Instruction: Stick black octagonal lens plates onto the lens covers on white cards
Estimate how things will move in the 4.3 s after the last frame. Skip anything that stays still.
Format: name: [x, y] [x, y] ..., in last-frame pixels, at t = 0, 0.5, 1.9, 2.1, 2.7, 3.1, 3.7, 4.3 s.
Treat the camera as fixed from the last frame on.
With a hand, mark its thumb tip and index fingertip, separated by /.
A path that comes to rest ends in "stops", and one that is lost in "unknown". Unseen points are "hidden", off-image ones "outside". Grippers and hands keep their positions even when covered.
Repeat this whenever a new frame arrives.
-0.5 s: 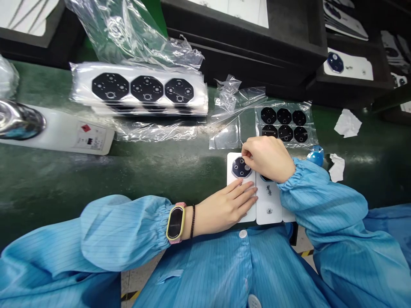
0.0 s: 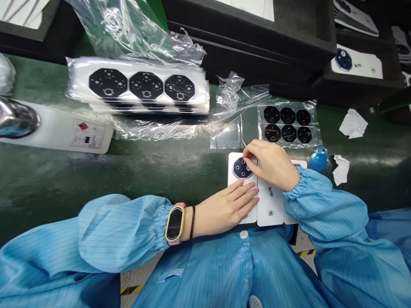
blue protective film: [243, 168] [241, 168] [314, 166] [320, 159] stops
small white wiping cloth: [341, 170] [341, 170] [341, 170] [341, 170] [341, 170] [344, 171] [347, 162] [346, 166]
left hand: [250, 210]/[258, 198] [249, 208]/[257, 197] [252, 210]/[260, 198] [256, 209]/[262, 200] [270, 210]/[280, 204] [312, 234]/[315, 228] [313, 228]/[311, 223] [311, 230]/[311, 224]
right hand: [247, 156]/[244, 160] [247, 154]/[243, 161] [324, 162]/[326, 168] [334, 155]/[333, 158] [364, 165]/[354, 162] [343, 157]/[338, 156] [347, 158]/[336, 157] [346, 160]/[344, 154]

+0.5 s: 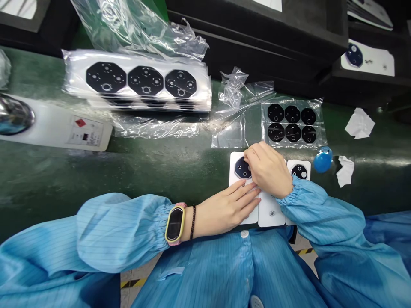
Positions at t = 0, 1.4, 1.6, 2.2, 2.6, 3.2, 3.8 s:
blue protective film: [243, 168] [319, 167] [324, 160] stops
small white wiping cloth: [345, 171] [345, 171] [345, 171] [345, 171] [349, 173] [352, 164] [351, 168]
left hand: [251, 209]/[259, 198] [254, 211]/[262, 200] [258, 210]/[264, 201] [273, 212]/[283, 206] [315, 238]/[318, 231] [317, 232]/[314, 226] [315, 234]/[314, 227]
right hand: [249, 154]/[245, 161] [329, 164]/[331, 170] [339, 156]/[338, 159] [370, 167]/[359, 164] [349, 159]/[343, 158] [352, 160]/[341, 158] [351, 162]/[349, 155]

